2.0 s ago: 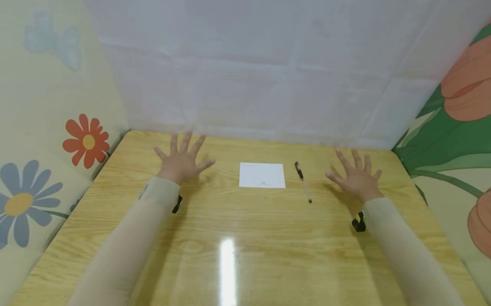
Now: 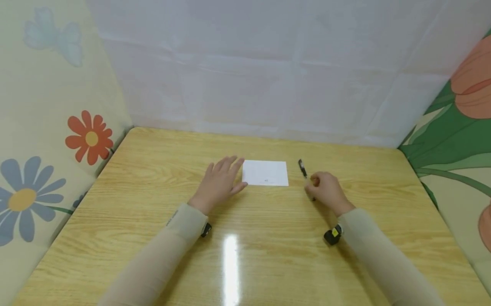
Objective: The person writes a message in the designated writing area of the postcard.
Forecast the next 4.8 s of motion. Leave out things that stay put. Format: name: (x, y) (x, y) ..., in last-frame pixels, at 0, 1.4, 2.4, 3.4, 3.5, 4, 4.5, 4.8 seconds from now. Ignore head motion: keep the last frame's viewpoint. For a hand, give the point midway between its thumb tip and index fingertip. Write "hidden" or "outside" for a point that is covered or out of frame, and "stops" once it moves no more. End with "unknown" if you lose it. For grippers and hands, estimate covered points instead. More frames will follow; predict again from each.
clear pen with black grip: (308, 180) (295, 180) (275, 183) (266, 177) (265, 175) stops
pen cap with black clip: (301, 164) (282, 168) (256, 174) (248, 173) (247, 171) stops
right hand: (293, 180) (285, 184) (265, 185) (262, 178) (262, 177) (260, 173) (249, 172) (244, 172)

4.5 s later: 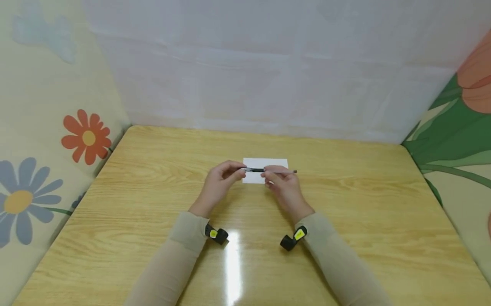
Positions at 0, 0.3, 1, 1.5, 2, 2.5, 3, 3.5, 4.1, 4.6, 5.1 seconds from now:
clear pen with black grip: (269, 171) (269, 173) (269, 175) (269, 174) (291, 169) (290, 169) (289, 169) (291, 166) (290, 163) stops
pen cap with black clip: (245, 169) (244, 169) (246, 174) (245, 173) (228, 165) (218, 160) (205, 156) (189, 159) (179, 167) (177, 171) (179, 172)
left hand: (230, 168) (231, 169) (233, 175) (233, 174) (211, 166) (203, 161) (189, 158) (173, 160) (163, 168) (162, 173) (162, 177)
right hand: (250, 171) (244, 171) (247, 174) (247, 174) (266, 168) (265, 167) (263, 168) (264, 165) stops

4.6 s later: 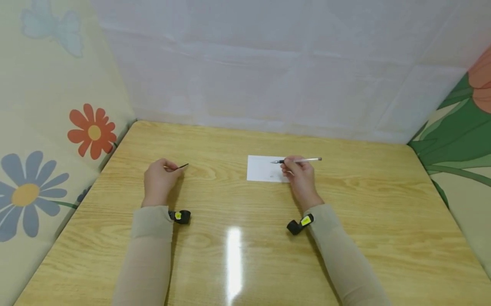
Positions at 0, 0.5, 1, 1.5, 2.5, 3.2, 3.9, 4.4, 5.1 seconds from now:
clear pen with black grip: (296, 161) (297, 160) (295, 162) (297, 161) (296, 160) (297, 160) (296, 158) (285, 150) (276, 150)
left hand: (166, 169) (167, 173) (166, 172) (165, 170) (219, 162) (231, 169) stops
right hand: (270, 159) (270, 160) (269, 161) (270, 160) (268, 158) (269, 157) (269, 155) (258, 149) (247, 149)

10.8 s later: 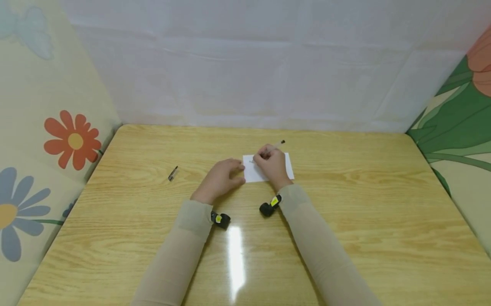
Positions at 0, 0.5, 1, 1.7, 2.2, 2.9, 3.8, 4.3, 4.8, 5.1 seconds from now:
right hand: (241, 155) (244, 145) (245, 150) (245, 152) (244, 151) (244, 152) (249, 151) stops

